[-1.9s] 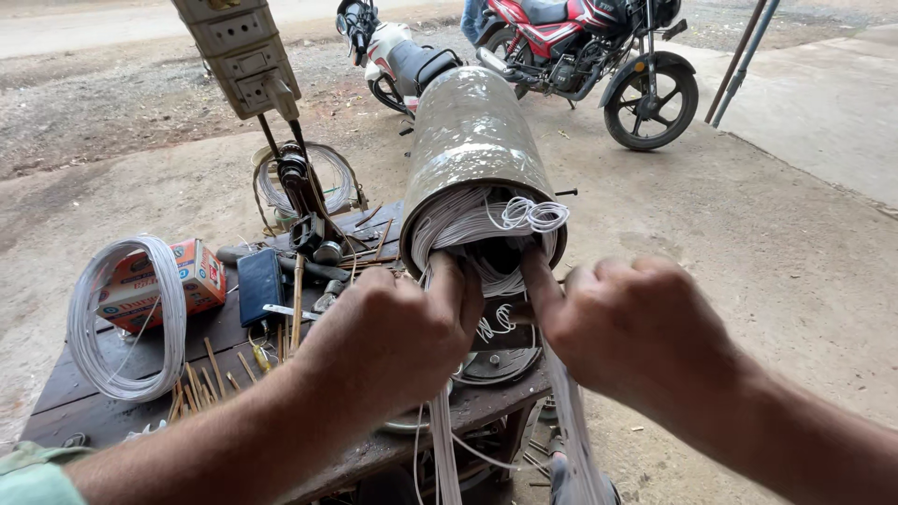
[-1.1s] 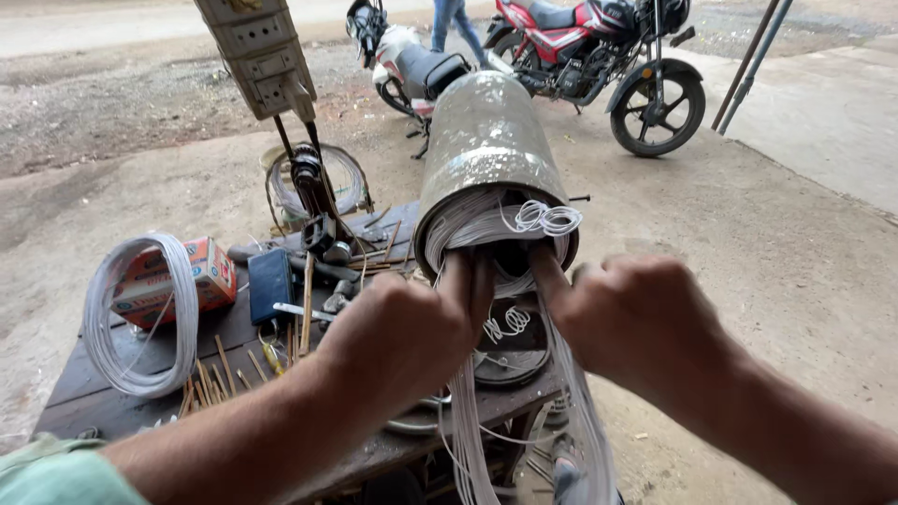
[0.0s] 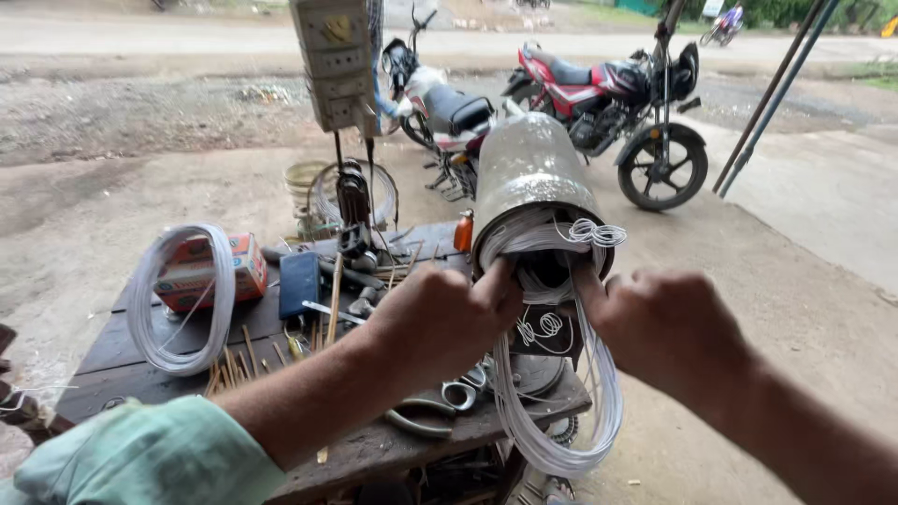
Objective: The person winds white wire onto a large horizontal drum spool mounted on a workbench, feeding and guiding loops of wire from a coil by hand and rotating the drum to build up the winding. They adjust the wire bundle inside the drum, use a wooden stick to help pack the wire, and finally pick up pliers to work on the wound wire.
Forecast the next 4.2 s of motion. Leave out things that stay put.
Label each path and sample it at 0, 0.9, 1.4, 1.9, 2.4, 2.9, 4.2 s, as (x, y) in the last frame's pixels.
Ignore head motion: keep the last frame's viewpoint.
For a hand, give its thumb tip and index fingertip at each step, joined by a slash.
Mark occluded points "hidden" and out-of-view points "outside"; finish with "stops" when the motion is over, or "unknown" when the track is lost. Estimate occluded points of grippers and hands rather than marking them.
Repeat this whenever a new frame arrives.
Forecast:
rusty metal swivel stand: (544, 337) (544, 337) (544, 337) (544, 337) (528, 326) (529, 325) (524, 331)
looped bundle of white wire: (556, 372) (568, 365) (568, 373) (569, 356) (530, 354) (524, 350) (527, 325)
left hand: (488, 316)/(497, 285) (501, 324)/(513, 291) (502, 325)/(502, 299) (494, 308)/(493, 292) (506, 272)/(470, 174) (496, 254)/(473, 187) (500, 258)/(455, 202)
right hand: (614, 296)/(589, 268) (596, 328)/(581, 268) (603, 333)/(587, 271) (617, 291)/(604, 264) (554, 329)/(561, 310) (539, 407)/(553, 399) (505, 393)/(557, 359)

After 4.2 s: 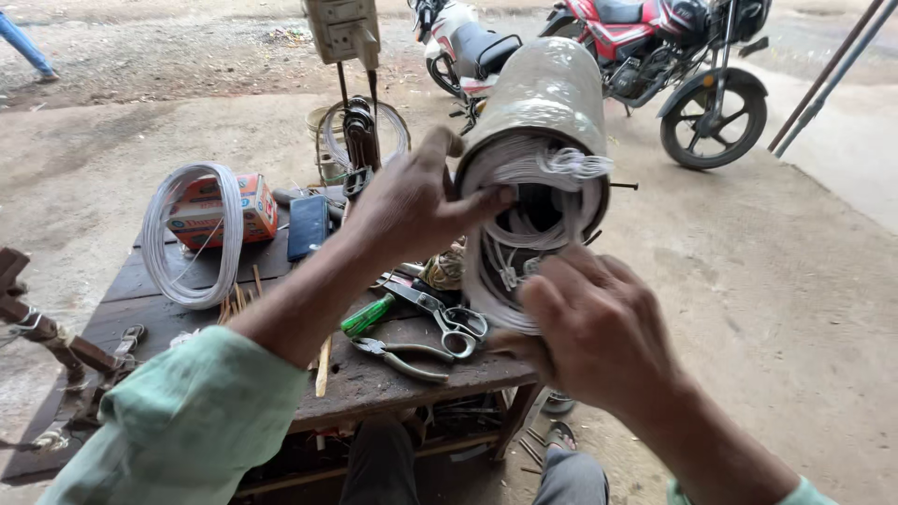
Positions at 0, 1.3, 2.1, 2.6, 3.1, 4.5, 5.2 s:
rusty metal swivel stand: (516, 281) (450, 197) stops
looped bundle of white wire: (516, 274) (623, 319) (633, 307) (624, 303) (639, 287) (550, 231) (550, 231)
left hand: (495, 201)/(452, 139) (535, 276)/(540, 267) (556, 320)/(560, 270) (537, 316)/(509, 267) (547, 271)/(527, 234) (487, 286)/(488, 241) (478, 265)/(499, 247)
right hand: (483, 340)/(541, 309) (651, 311)/(638, 247) (691, 316)/(647, 258) (692, 318)/(664, 257) (707, 281)/(678, 252) (561, 304)/(579, 255) (572, 313)/(593, 280)

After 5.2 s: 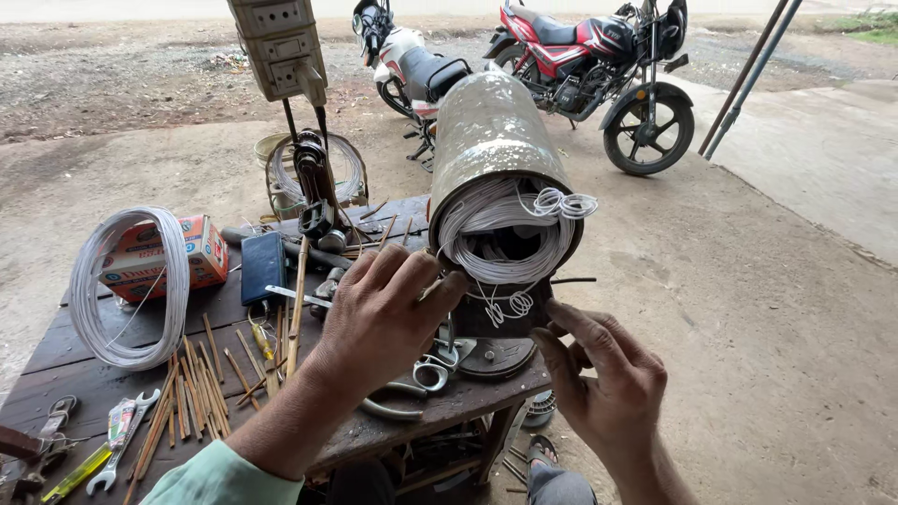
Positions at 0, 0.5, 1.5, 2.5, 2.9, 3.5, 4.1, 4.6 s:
rusty metal swivel stand: (501, 314) (499, 309) (445, 288) (488, 302) stops
looped bundle of white wire: (508, 262) (508, 262) (468, 208) (513, 205) (506, 239) (504, 226) stops
long bamboo stick: (297, 311) (297, 311) (297, 311) (297, 311) (297, 311) (297, 311) (303, 366) (646, 388)
left hand: (441, 300)/(461, 281) (444, 286)/(457, 258) (474, 375)/(455, 320) (474, 220)/(479, 213) (506, 274)/(492, 238) (406, 264)/(397, 233) (335, 403)/(309, 400) (420, 270)/(403, 244)
right hand: (537, 338)/(553, 307) (552, 310)/(572, 283) (673, 282)/(682, 279) (507, 233)/(513, 216) (512, 275)/(509, 233) (553, 317)/(567, 260) (516, 434)/(515, 413) (809, 333)/(728, 323)

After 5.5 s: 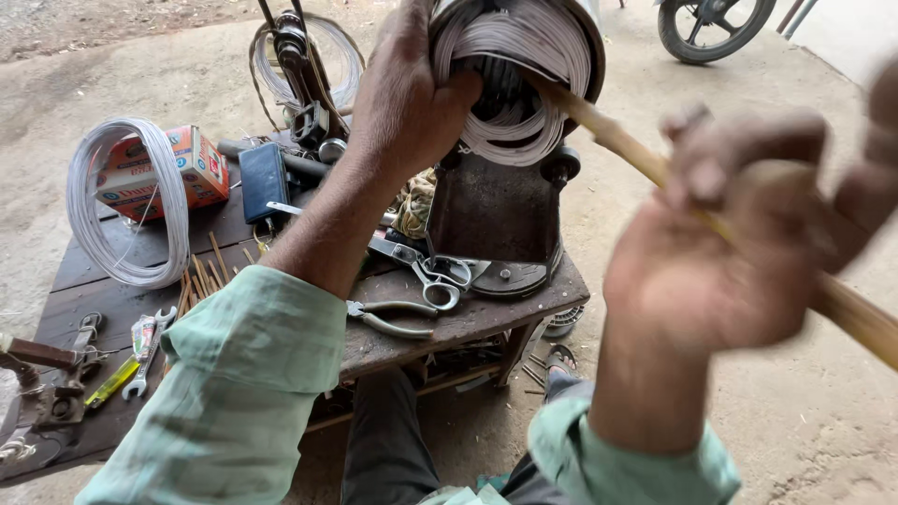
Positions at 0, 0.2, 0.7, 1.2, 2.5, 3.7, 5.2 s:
grey metal cylindrical drum: (516, 49) (513, 56) (513, 50) (515, 47) (515, 68) (509, 90) hidden
long bamboo stick: (716, 222) (728, 243) (731, 227) (777, 241) (744, 263) (720, 269) (679, 219)
left hand: (464, 78)/outside (461, 76)/(438, 1) (457, 84)/outside (462, 83)/outside (467, 82)/(444, 34) (477, 71)/(456, 58) unknown
right hand: (895, 241)/(805, 183) (884, 304)/(826, 247) (863, 272)/(754, 191) (851, 228)/(731, 171) (786, 228)/(760, 156) (677, 163)/(687, 106) (758, 152)/(730, 80)

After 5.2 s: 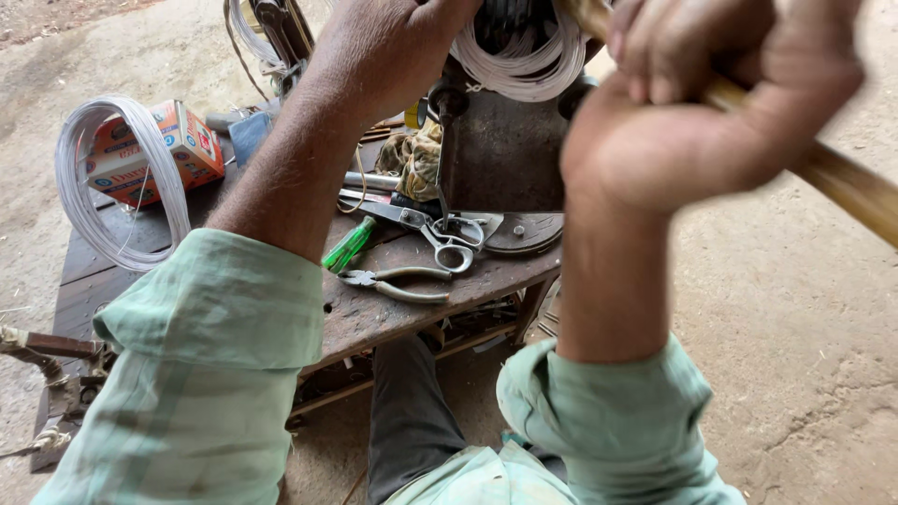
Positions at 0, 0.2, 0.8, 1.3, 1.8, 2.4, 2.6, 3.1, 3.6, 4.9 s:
grey metal cylindrical drum: hidden (531, 12) outside outside outside outside outside outside (515, 3) outside
looped bundle of white wire: hidden (511, 59) (508, 52) (504, 52) (506, 54) (506, 58) (507, 58) (508, 57) (503, 56) (493, 51)
long bamboo stick: (744, 105) (757, 231) (739, 157) (794, 319) (770, 196) (785, 216) (801, 217) (759, 169) (820, 167) (837, 333)
right hand: (812, 46)/outside (844, 183)/(774, 105) (755, 54)/(704, 28) (849, 259)/(821, 198) (761, 114)/(756, 61) (808, 125)/(791, 64) (817, 111)/(804, 51) (753, 62)/(740, 8) (865, 73)/(800, 38) outside/(883, 257)

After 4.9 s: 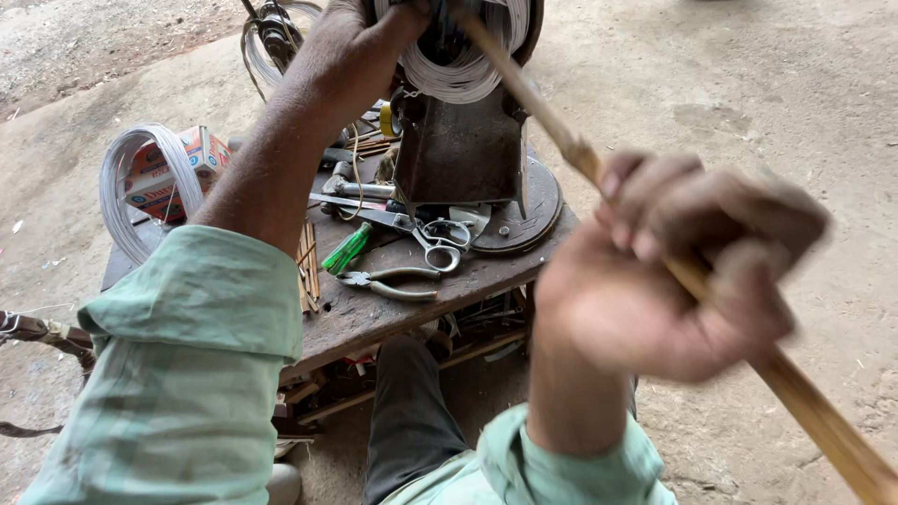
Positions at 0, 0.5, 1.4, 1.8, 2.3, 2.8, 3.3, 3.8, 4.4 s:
grey metal cylindrical drum: (456, 17) (460, 15) (463, 17) (462, 21) (462, 10) (462, 12) (464, 16) (462, 3) outside
rusty metal swivel stand: (460, 154) (449, 155) (453, 156) (447, 159) (467, 156) (453, 158) (450, 157) (474, 155) (491, 152)
looped bundle of white wire: (453, 66) (462, 68) (465, 69) (467, 74) (463, 67) (468, 69) (463, 71) (469, 63) (483, 54)
long bamboo stick: (688, 274) (660, 188) (661, 210) (639, 157) (667, 326) (670, 181) (654, 234) (716, 278) (854, 307)
left hand: (418, 18)/(407, 18) (417, 26)/(401, 9) (423, 38)/(402, 8) (421, 31)/(405, 7) (413, 17)/outside (419, 19)/(392, 3) (412, 12)/outside (419, 22)/outside (443, 1)/outside
right hand: (738, 245)/(711, 204) (615, 69)/(591, 37) (619, 94)/(608, 61) (604, 42)/(572, 41) (677, 246)/(628, 214) (602, 49)/(586, 21) (604, 96)/(570, 92) outside/(857, 361) outside

